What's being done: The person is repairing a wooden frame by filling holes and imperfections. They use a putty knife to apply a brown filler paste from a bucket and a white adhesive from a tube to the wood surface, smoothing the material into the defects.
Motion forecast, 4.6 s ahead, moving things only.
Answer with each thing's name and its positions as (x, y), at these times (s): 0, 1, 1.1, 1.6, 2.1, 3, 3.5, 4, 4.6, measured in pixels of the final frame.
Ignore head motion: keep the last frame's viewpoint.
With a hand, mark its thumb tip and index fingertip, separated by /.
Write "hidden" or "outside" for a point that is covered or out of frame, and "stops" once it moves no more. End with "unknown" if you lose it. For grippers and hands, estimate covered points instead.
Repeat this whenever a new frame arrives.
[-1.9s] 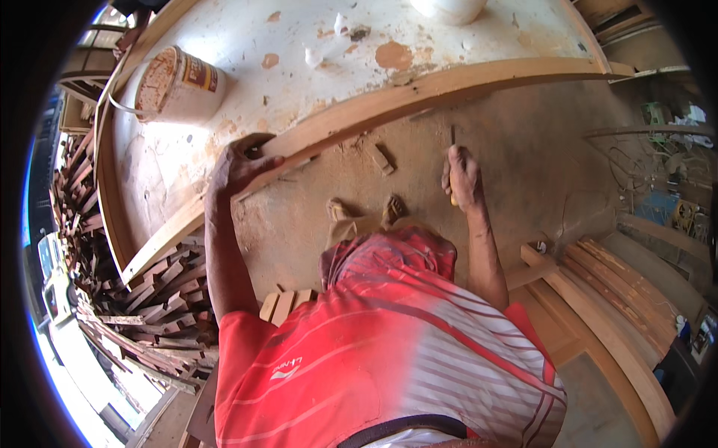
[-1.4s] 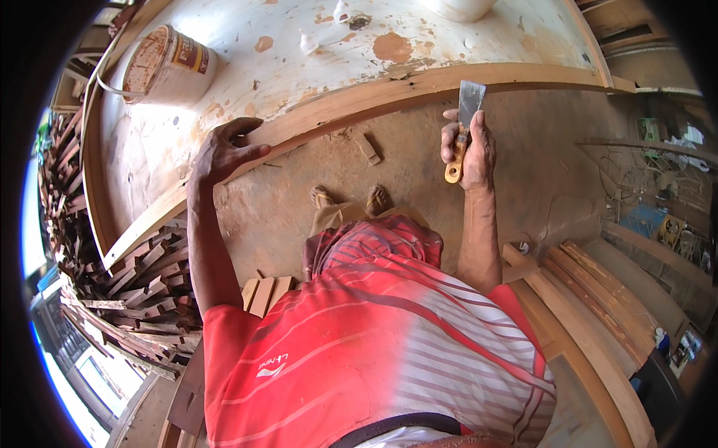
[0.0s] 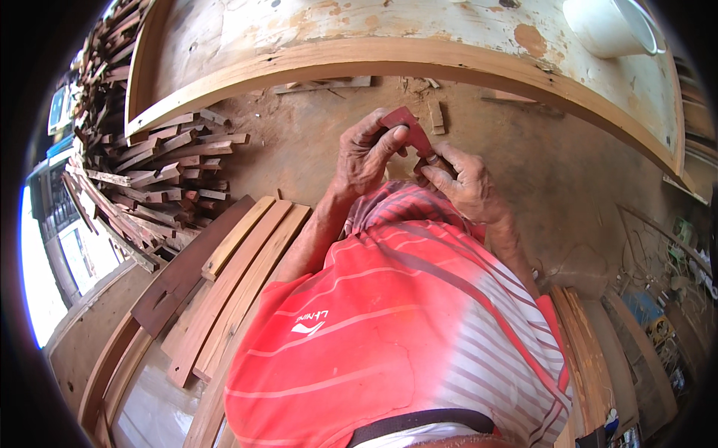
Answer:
putty knife with yellow handle: (420, 141) (299, 84) (287, 37) (267, 25) (270, 31) stops
left hand: (404, 133)/(409, 128) (211, 136)/(228, 111) (209, 138)/(221, 120) (165, 118)/(150, 119) (134, 141)/(142, 145) (148, 122)/(150, 129) (150, 121)/(152, 129) stops
right hand: (428, 170)/(424, 160) (258, 89)/(247, 76) (259, 55)/(251, 43) (228, 29)/(221, 21) outside outside (142, 108)/(147, 104) (145, 118)/(146, 112) (147, 117)/(146, 113)

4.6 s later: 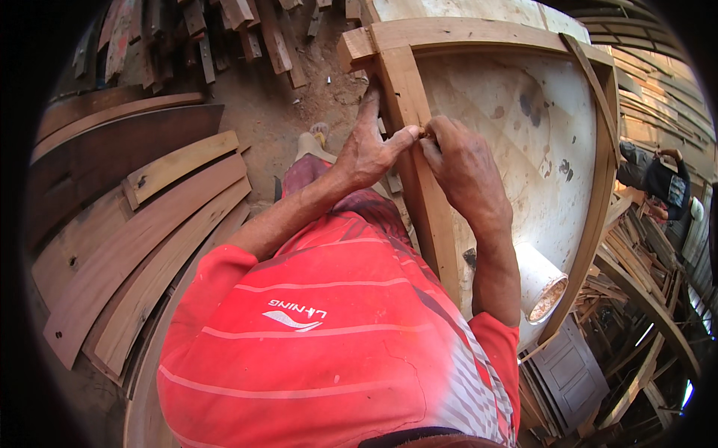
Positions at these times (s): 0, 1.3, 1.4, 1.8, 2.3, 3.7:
left hand: (415, 133)/(379, 83) (419, 120)/(394, 85) (418, 120)/(394, 85) (421, 117)/(382, 73) (417, 117)/(378, 76) (405, 119)/(383, 81)
right hand: (427, 141)/(436, 136) (439, 180)/(451, 172) (437, 185)/(449, 177) (446, 196)/(456, 188) (449, 192)/(458, 183) (414, 181)/(431, 152)

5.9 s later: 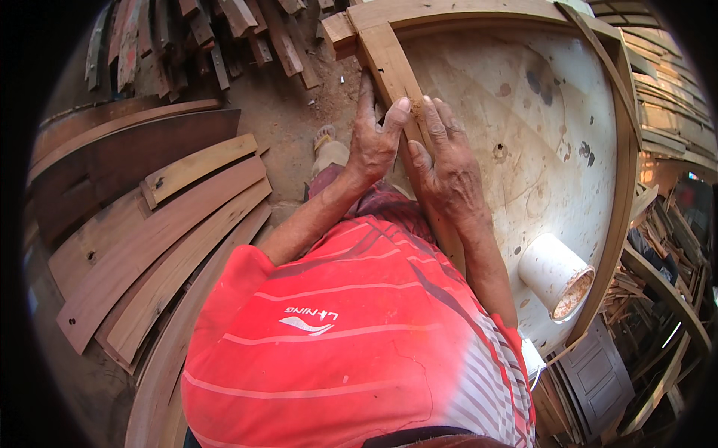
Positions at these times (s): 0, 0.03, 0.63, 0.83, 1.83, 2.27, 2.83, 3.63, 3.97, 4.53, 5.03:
left hand: (407, 102)/(370, 68) (407, 102)/(371, 69) (400, 96)/(371, 65) (402, 96)/(371, 65) (401, 96)/(369, 63) (392, 102)/(356, 68) (389, 114)/(401, 66) (383, 111)/(398, 70) (383, 107)/(397, 69) (380, 107)/(389, 59) (384, 114)/(388, 61)
right hand: (410, 145)/(425, 99) (409, 145)/(423, 99) (405, 142)/(417, 98) (404, 145)/(417, 99) (416, 107)/(427, 106) (421, 102)/(431, 105) (417, 116)/(444, 113) (418, 104)/(434, 104) (414, 102)/(431, 102) (562, 289)/(573, 301) (556, 289)/(560, 294)

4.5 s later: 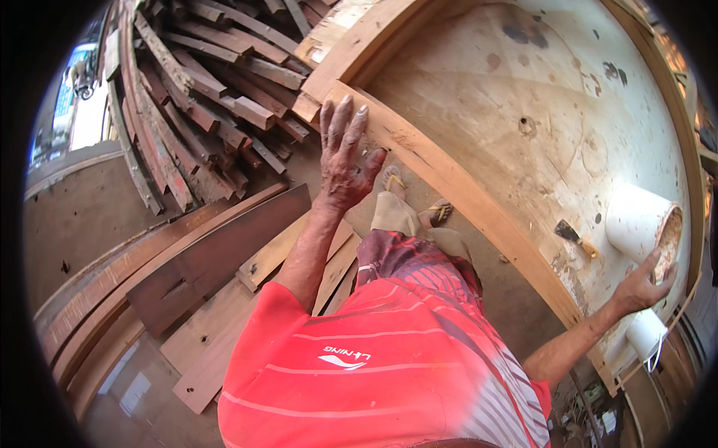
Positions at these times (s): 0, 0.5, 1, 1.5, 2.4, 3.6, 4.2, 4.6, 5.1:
white bucket of brown filler: (643, 227) (645, 220) (605, 165) (616, 162) stops
small white glue bottle: hidden hidden hidden (652, 305) (633, 300) (675, 337) (574, 327) (525, 298) (513, 278)
left hand: (385, 151)/(363, 109) (393, 155)/(364, 110) (391, 168)/(393, 130) (386, 164)/(369, 117) (373, 163)/(364, 117) (513, 173)/(529, 116) (562, 291)/(579, 252) (523, 284)/(524, 259) (519, 294)/(518, 270)
right hand: (652, 243)/(668, 251) (651, 242)/(657, 245) (627, 206)/(637, 202) (639, 172)/(644, 169) (632, 289)/(626, 294) (672, 337)/(678, 320) (583, 299)/(594, 274) (544, 285)/(544, 271) (596, 276)/(590, 272)

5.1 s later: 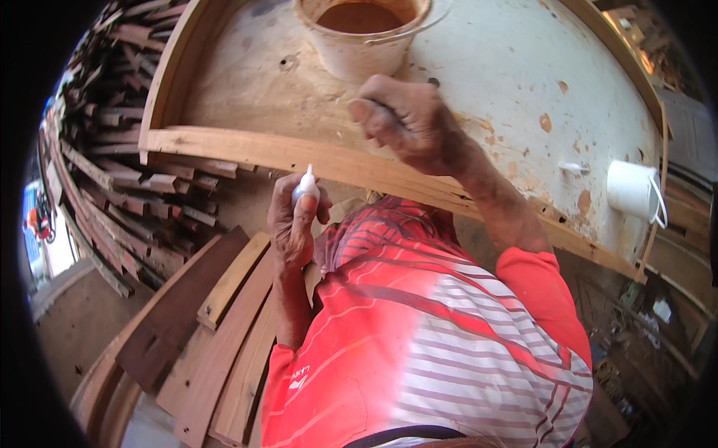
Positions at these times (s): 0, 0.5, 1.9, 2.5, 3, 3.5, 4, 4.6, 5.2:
small white glue bottle: (306, 189) (278, 212) (191, 132) (187, 134) (181, 136) stops
left hand: (304, 197)/(307, 178) (277, 218)/(280, 197) (188, 138)/(196, 137) (181, 144)/(199, 137) stops
right hand: (355, 115)/(365, 121) (355, 164)/(354, 155) (215, 133)/(221, 125) (208, 132)/(215, 126) (205, 129)/(216, 128) (204, 131)/(216, 128) (201, 131)/(213, 128) (205, 130)/(216, 128) (207, 130)/(218, 127)

